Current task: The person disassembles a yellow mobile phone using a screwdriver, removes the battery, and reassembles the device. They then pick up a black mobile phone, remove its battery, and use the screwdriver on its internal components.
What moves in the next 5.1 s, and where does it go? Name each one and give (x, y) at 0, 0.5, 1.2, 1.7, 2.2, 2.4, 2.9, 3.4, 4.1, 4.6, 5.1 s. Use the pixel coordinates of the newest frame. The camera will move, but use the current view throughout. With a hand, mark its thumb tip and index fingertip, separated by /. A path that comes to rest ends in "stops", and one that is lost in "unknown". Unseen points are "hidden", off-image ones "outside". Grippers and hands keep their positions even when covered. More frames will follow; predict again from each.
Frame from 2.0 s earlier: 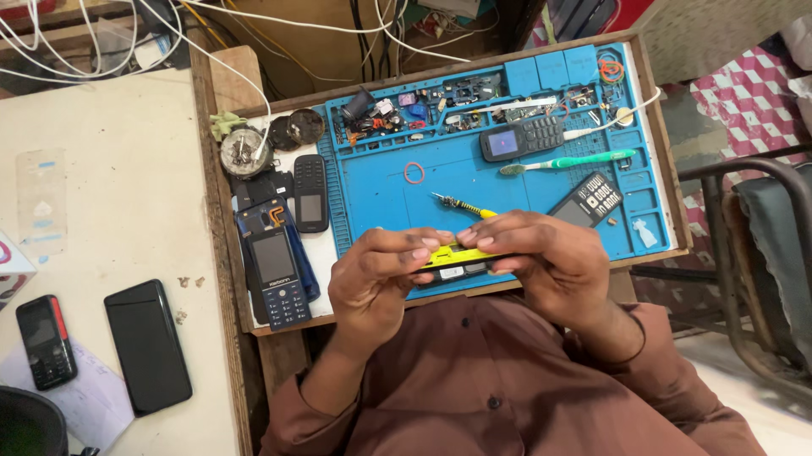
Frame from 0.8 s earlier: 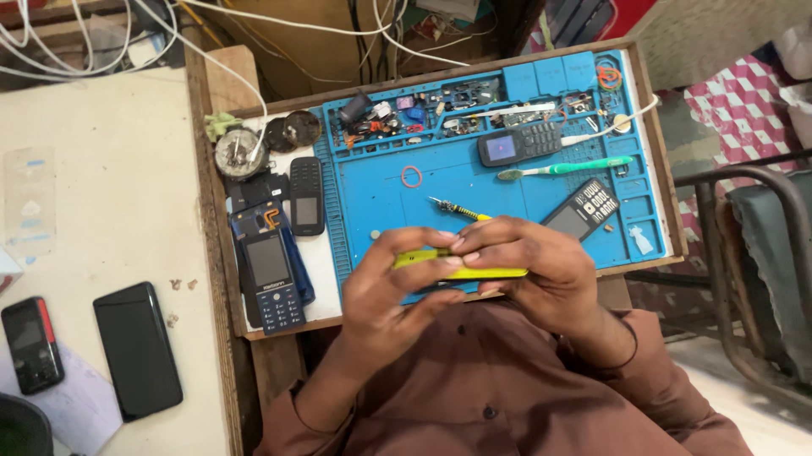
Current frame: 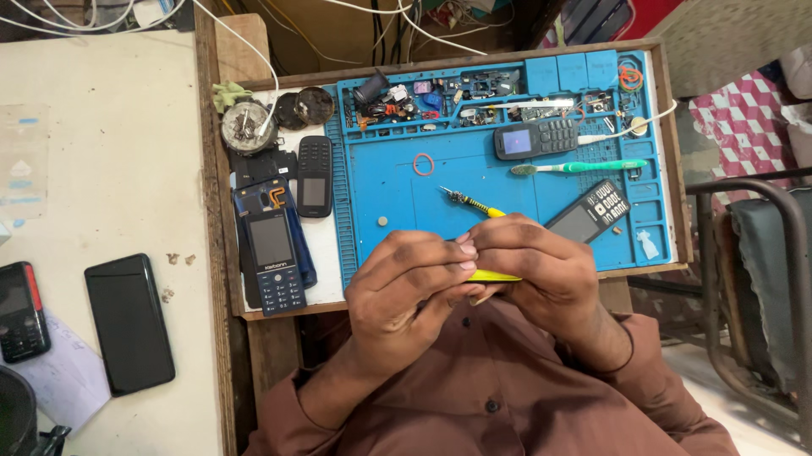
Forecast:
yellow and black keypad phone: (467, 272) (464, 269) (481, 258) (460, 225) (468, 267) (477, 274) (456, 252) (473, 267) (480, 277) (474, 266) (481, 276)
left hand: (482, 286)/(470, 265) (475, 284)/(465, 250) (447, 271)/(438, 247) (435, 241)/(421, 193) (466, 285)/(464, 260) (470, 289)/(473, 268) (444, 263)/(448, 245) (467, 295)/(471, 277) (487, 299)/(478, 265) (465, 281)/(465, 253) (478, 295)/(472, 264)
right hand: (468, 287)/(476, 259) (470, 289)/(477, 255) (499, 267)/(500, 248) (494, 218)/(469, 226) (454, 263)/(440, 254) (455, 262)/(434, 242) (456, 288)/(450, 227) (483, 317)/(489, 270) (495, 291)/(506, 266) (485, 276)/(492, 251) (489, 295)/(498, 257)

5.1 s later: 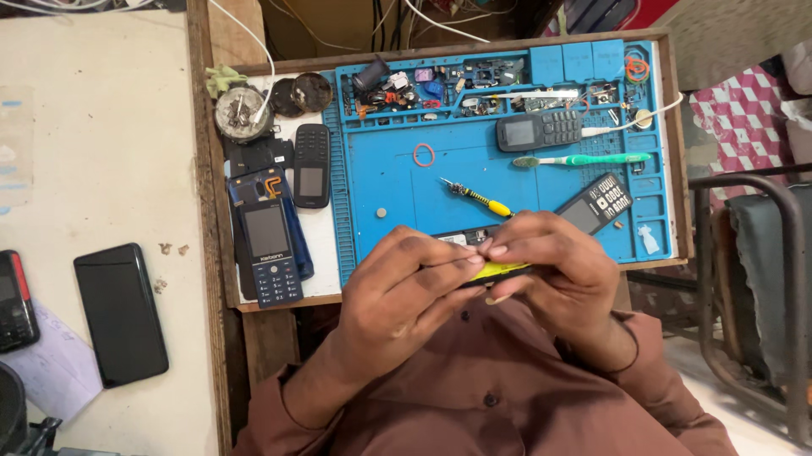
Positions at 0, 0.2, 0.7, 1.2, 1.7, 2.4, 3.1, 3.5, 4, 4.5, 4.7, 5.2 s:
yellow and black keypad phone: (482, 272) (486, 279) (488, 287) (486, 286) (470, 281) (481, 288) (488, 278) (493, 258) (486, 263) (475, 266) (473, 277) (483, 287)
left hand: (479, 292)/(475, 261) (476, 299)/(476, 268) (489, 301)/(485, 279) (488, 297)/(476, 280) (481, 307)/(462, 248) (478, 324)/(464, 263) (471, 306)/(467, 272) (475, 309)/(465, 261) (485, 315)/(467, 277) (484, 308)/(466, 285) (483, 307)/(470, 294) (497, 320)/(480, 303)
right hand: (489, 292)/(500, 254) (491, 297)/(498, 266) (487, 290)/(505, 273) (489, 295)/(498, 272) (506, 281)/(514, 254) (531, 300)/(521, 267) (545, 288)/(527, 257) (556, 239)/(533, 230) (519, 231)/(506, 228) (515, 252)/(499, 238) (486, 311)/(482, 268) (475, 282)/(484, 271)

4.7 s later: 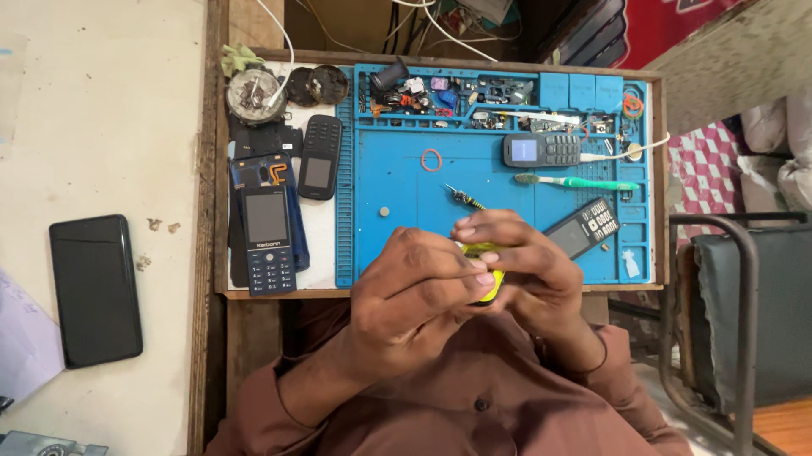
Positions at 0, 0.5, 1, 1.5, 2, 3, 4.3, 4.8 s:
yellow and black keypad phone: (482, 271) (490, 283) (486, 264) (483, 231) (496, 245) (470, 244) (455, 266) (360, 219)
left hand: (491, 301)/(484, 285) (504, 314)/(492, 296) (490, 298)/(493, 258) (432, 228)/(437, 205) (436, 244)/(443, 230) (459, 266)/(440, 228) (450, 303)/(439, 246) (372, 239)/(345, 206)
right hand: (488, 306)/(489, 264) (478, 278)/(489, 268) (490, 257)/(490, 241) (524, 264)/(530, 228) (552, 271)/(550, 250) (493, 208)/(463, 221) (499, 264)/(481, 260) (477, 248)/(477, 236)

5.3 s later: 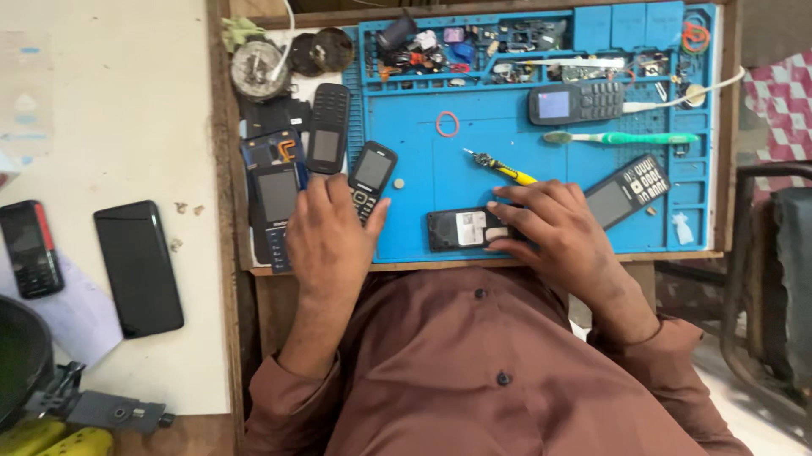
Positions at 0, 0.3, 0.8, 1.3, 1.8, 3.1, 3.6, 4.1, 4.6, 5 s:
black keypad phone with no back cover: (475, 228) (478, 224) (460, 204) (461, 197) (466, 196) (437, 199) (440, 206) (442, 206) (451, 209) (457, 215)
left hand: (387, 205)/(339, 181) (393, 213)/(339, 179) (475, 238)/(441, 148) (470, 203)/(437, 134) (475, 218)/(442, 134) (409, 165)/(439, 129) (420, 170)/(450, 140) (431, 184)/(448, 137) (457, 201)/(460, 144) (461, 226)/(463, 150)
right hand: (494, 249)/(492, 208) (492, 246)/(490, 210) (483, 238)/(487, 209) (494, 241)/(479, 208) (491, 255)/(482, 201) (505, 211)/(490, 189) (506, 212)/(488, 197) (508, 210)/(491, 197) (509, 210)/(493, 192) (494, 216)/(490, 182)

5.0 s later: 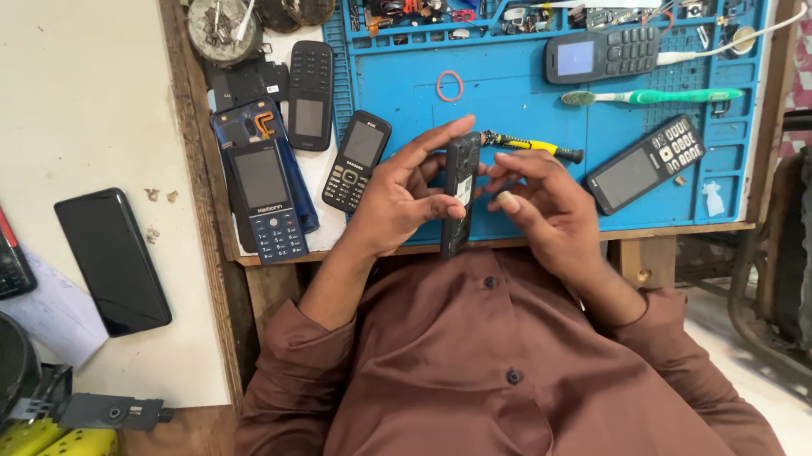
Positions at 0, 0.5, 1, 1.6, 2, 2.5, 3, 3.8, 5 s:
black keypad phone with no back cover: (459, 193) (465, 197) (467, 196) (470, 201) (470, 203) (469, 203) (458, 189) (434, 159) (437, 148)
yellow and black screwdriver: (524, 146) (524, 146) (524, 146) (524, 146) (524, 146) (524, 146) (524, 146) (522, 193) (515, 212)
left hand: (466, 214)/(467, 120) (470, 219)/(476, 132) (469, 218)/(473, 140) (478, 225)/(488, 147) (473, 226)/(484, 150) (473, 226)/(483, 149) (466, 198)/(463, 125) (443, 183)/(414, 102) (444, 180)/(416, 125)
right hand: (503, 198)/(499, 157) (474, 184)/(477, 130) (480, 186)/(479, 140) (484, 195)/(484, 138) (482, 196)/(487, 141) (481, 197)/(483, 141) (568, 159)/(585, 130) (534, 208)/(539, 196) (520, 226)/(524, 215)

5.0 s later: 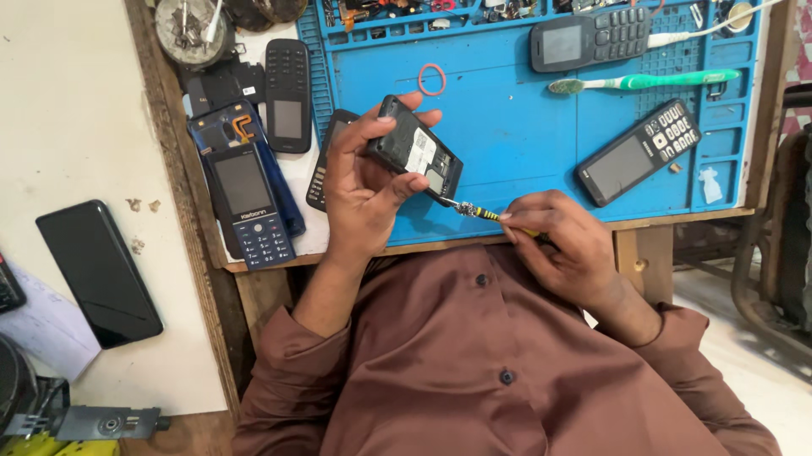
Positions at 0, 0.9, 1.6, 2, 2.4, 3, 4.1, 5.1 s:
black keypad phone with no back cover: (416, 152) (406, 159) (430, 184) (440, 185) (458, 185) (457, 168) (462, 175) (452, 176)
yellow and black screwdriver: (499, 218) (533, 173) (497, 151) stops
left hand: (425, 185)/(393, 129) (402, 181)/(365, 112) (414, 194)/(408, 114) (434, 182)/(425, 119) (449, 179)/(431, 119) (455, 205)/(424, 102) (453, 181)/(436, 120) (440, 164)/(423, 115)
right hand: (507, 227)/(511, 217) (540, 183)/(546, 173) (486, 217)/(488, 192) (468, 255)/(477, 216) (497, 239)/(497, 208) (520, 195)/(507, 161) (531, 203)/(491, 180) (527, 208)/(489, 183)

